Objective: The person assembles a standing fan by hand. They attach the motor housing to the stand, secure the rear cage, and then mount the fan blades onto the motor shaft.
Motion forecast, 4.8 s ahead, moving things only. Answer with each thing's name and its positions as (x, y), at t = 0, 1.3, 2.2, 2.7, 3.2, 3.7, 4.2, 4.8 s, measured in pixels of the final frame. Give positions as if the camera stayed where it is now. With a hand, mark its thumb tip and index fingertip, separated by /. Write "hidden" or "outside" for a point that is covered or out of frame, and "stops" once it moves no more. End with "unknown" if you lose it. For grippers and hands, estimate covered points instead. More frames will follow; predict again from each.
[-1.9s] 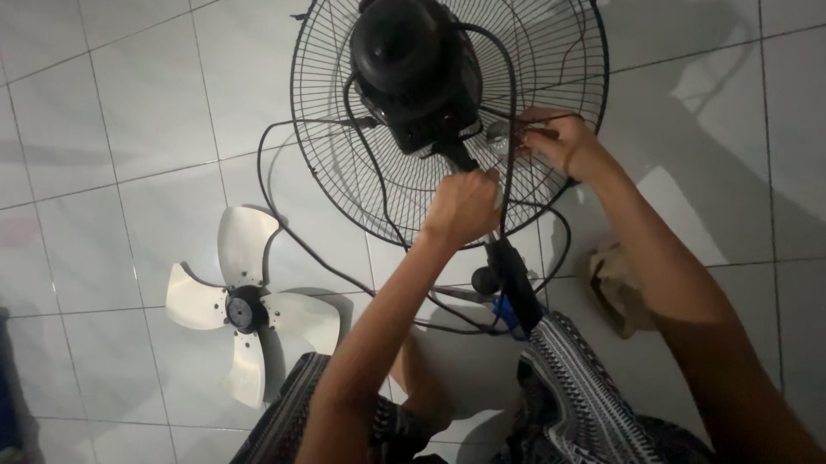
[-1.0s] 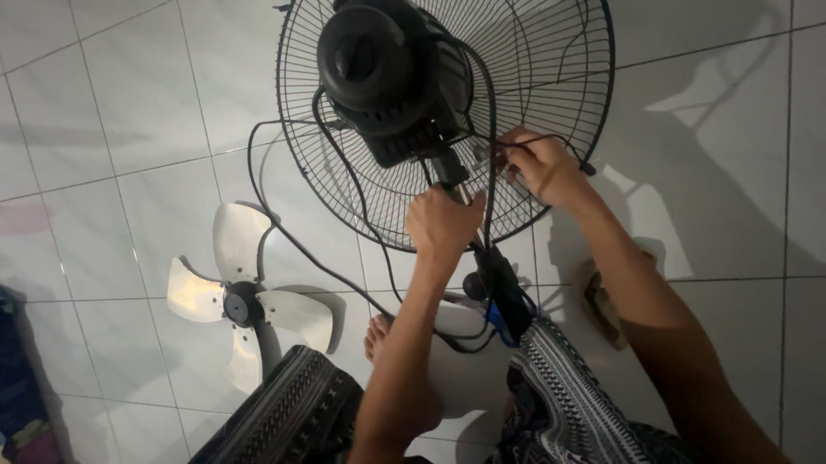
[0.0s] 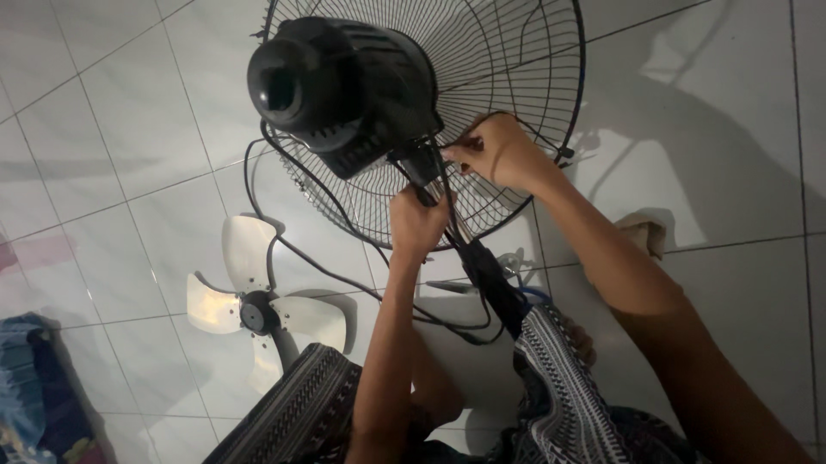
black standing fan with rear wire cage: (361, 101) (369, 79) (397, 47) (406, 59) (392, 82) (419, 80) (403, 64) (412, 50)
small round silver metal part: (462, 157) (527, 223) (568, 230) (562, 215) (520, 217) (477, 220) (472, 141) (477, 126)
left hand: (450, 193)/(434, 201) (460, 165)/(439, 173) (519, 117)/(519, 114) (504, 127)/(511, 123) (451, 240)/(432, 237) (434, 167)/(435, 177) (466, 169)/(458, 146) (443, 136)/(465, 132)
right hand: (446, 156)/(453, 156) (541, 211)/(525, 205) (573, 203)/(571, 203) (573, 193)/(578, 208) (568, 240)/(579, 242) (470, 203)/(475, 215) (487, 146)/(479, 143) (483, 156)/(486, 137)

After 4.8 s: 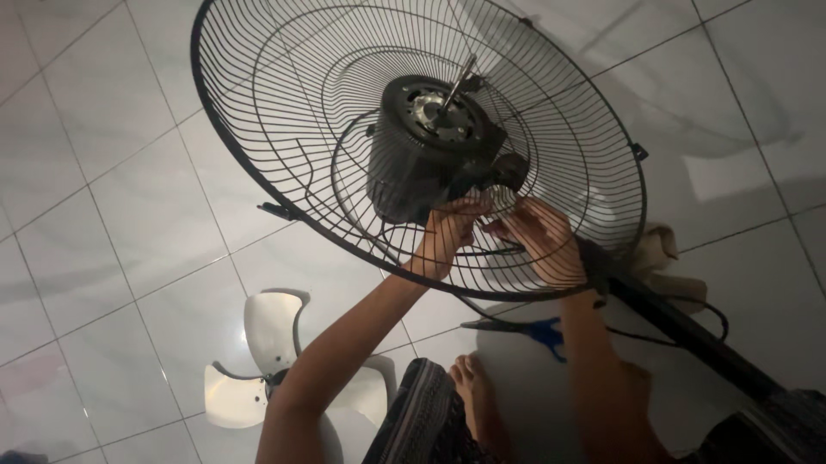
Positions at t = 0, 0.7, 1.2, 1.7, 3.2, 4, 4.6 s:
small round silver metal part: (497, 201) (490, 200) (497, 192) (494, 187) (491, 197) (492, 186) (490, 185)
left hand: (469, 214)/(486, 207) (478, 199)/(486, 192) (478, 204)/(486, 208) (469, 196)/(483, 190) (476, 202)/(486, 207) (474, 197)/(484, 195) (480, 195)/(486, 198)
right hand: (506, 227)/(505, 209) (507, 228)/(501, 214) (508, 223)/(500, 208) (495, 210)/(503, 201) (495, 227)/(495, 214) (498, 211)/(505, 203) (502, 198)/(501, 196)

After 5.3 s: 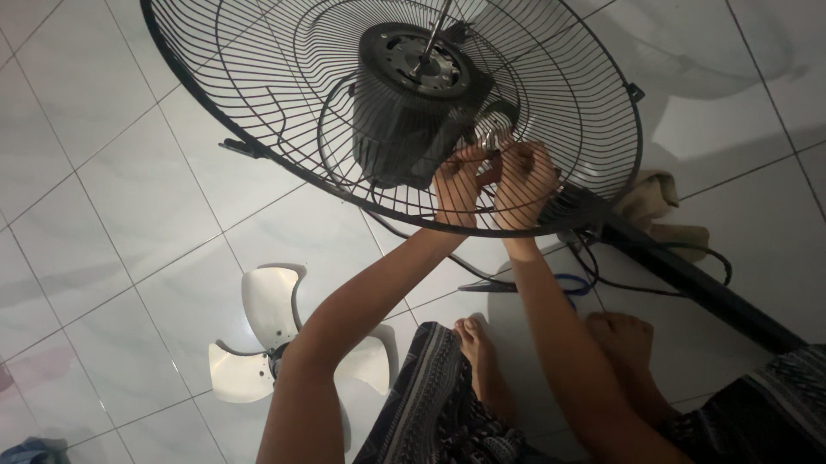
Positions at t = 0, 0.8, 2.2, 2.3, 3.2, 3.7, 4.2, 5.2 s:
black standing fan with rear wire cage: (413, 101) (413, 104) (409, 117) (405, 110) (392, 95) (401, 91) (409, 92) (496, 56)
small round silver metal part: (492, 131) (492, 128) (477, 119) (477, 117) (472, 108) (479, 101) (474, 109) (546, 140)
left hand: (480, 149)/(484, 151) (488, 151)/(483, 150) (467, 131)/(475, 129) (472, 130)/(475, 133) (461, 124)/(460, 127) (463, 114)/(474, 103) (472, 120)/(471, 102) (531, 108)/(544, 104)
right hand: (506, 146)/(506, 152) (506, 145)/(506, 150) (501, 116)/(488, 110) (499, 116)/(488, 109) (584, 184)/(581, 169) (539, 192)/(544, 179) (537, 210)/(544, 203) (599, 192)/(617, 168)

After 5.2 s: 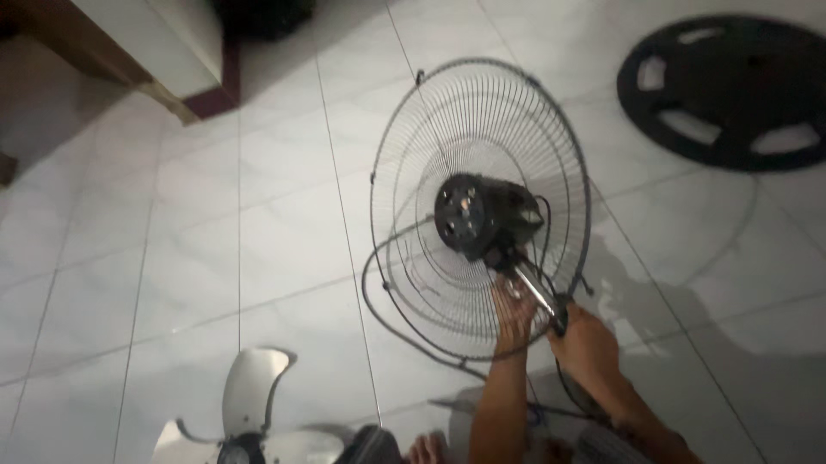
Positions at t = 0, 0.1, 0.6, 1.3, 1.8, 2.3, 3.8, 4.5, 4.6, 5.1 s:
black standing fan with rear wire cage: (485, 219) (485, 214) (469, 221) (463, 222) (467, 225) (468, 226) stops
small round silver metal part: (512, 284) (514, 284) (500, 294) (489, 301) (490, 311) (492, 307) hidden hidden hidden hidden
left hand: (505, 259)/(514, 258) (507, 258)/(517, 257) (489, 274)/(500, 272) (476, 288)/(484, 284) (479, 297)/(491, 286) (470, 292)/(485, 282) (470, 294)/(483, 285) (475, 298)/(484, 292) (473, 299)/(482, 290) (461, 318)/(448, 308)
right hand: (548, 330)/(562, 316) (550, 330)/(565, 317) (514, 269)/(499, 259) (498, 289)/(499, 275) (487, 315)/(488, 294) (503, 311)/(505, 304) (487, 281)/(482, 267) (523, 316)/(516, 313) (511, 317)/(505, 315) (497, 313)/(494, 311)

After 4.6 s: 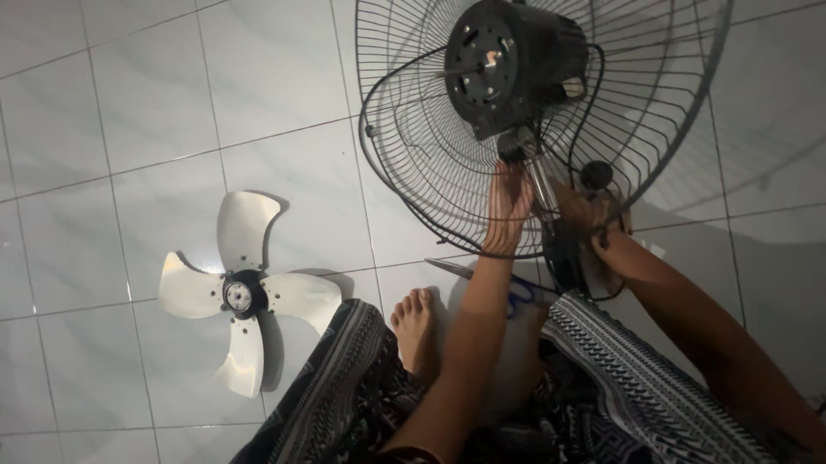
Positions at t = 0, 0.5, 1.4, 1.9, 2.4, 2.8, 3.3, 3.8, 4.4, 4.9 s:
black standing fan with rear wire cage: (512, 67) (508, 72) (510, 77) (508, 66) (518, 76) (519, 73) (516, 71) (519, 69) (528, 78) (523, 77)
left hand: (498, 162)/(510, 152) (477, 182)/(465, 169) (490, 173)/(491, 149) (499, 162)/(517, 151) (503, 164)/(522, 155) (504, 163)/(522, 154) (502, 162)/(523, 153) (504, 162)/(524, 152) (501, 159)/(516, 149) (499, 158)/(516, 147)
right hand: (537, 188)/(530, 185) (525, 183)/(520, 180) (486, 159)/(486, 159) (554, 186)/(555, 186) (566, 149)/(564, 132) (544, 152)/(544, 137) (547, 147)/(540, 136) (550, 146)/(545, 135) (541, 139)/(543, 137) (554, 135)/(554, 121)

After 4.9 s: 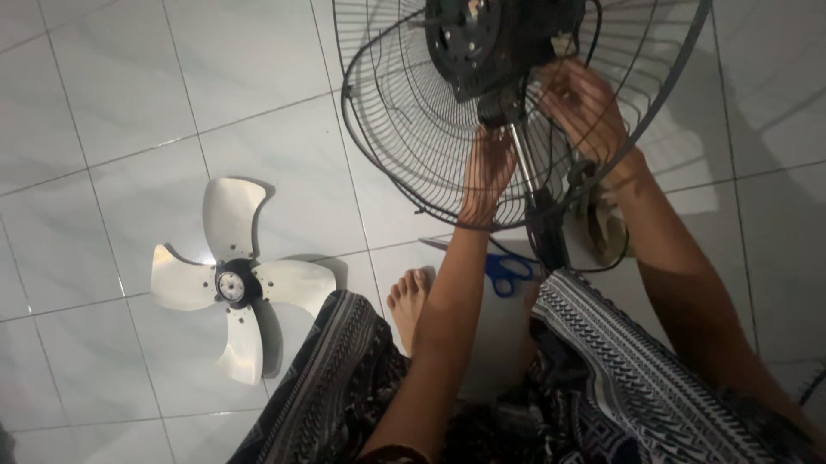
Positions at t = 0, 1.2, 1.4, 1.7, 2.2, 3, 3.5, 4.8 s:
black standing fan with rear wire cage: (503, 32) (503, 15) (505, 12) (506, 13) (509, 15) outside outside outside
left hand: (483, 125)/(501, 112) (485, 128)/(503, 113) (487, 129)/(506, 110) (505, 146)/(499, 119) (528, 141)/(500, 120) (533, 71)/(569, 46) (531, 85)/(560, 57) (548, 80)/(556, 50)
right hand: (537, 96)/(536, 80) (535, 111)/(535, 90) (519, 103)/(522, 93) (558, 113)/(551, 105) (536, 133)/(530, 116) (559, 70)/(573, 44) (556, 80)/(552, 52) (531, 78)/(539, 39)

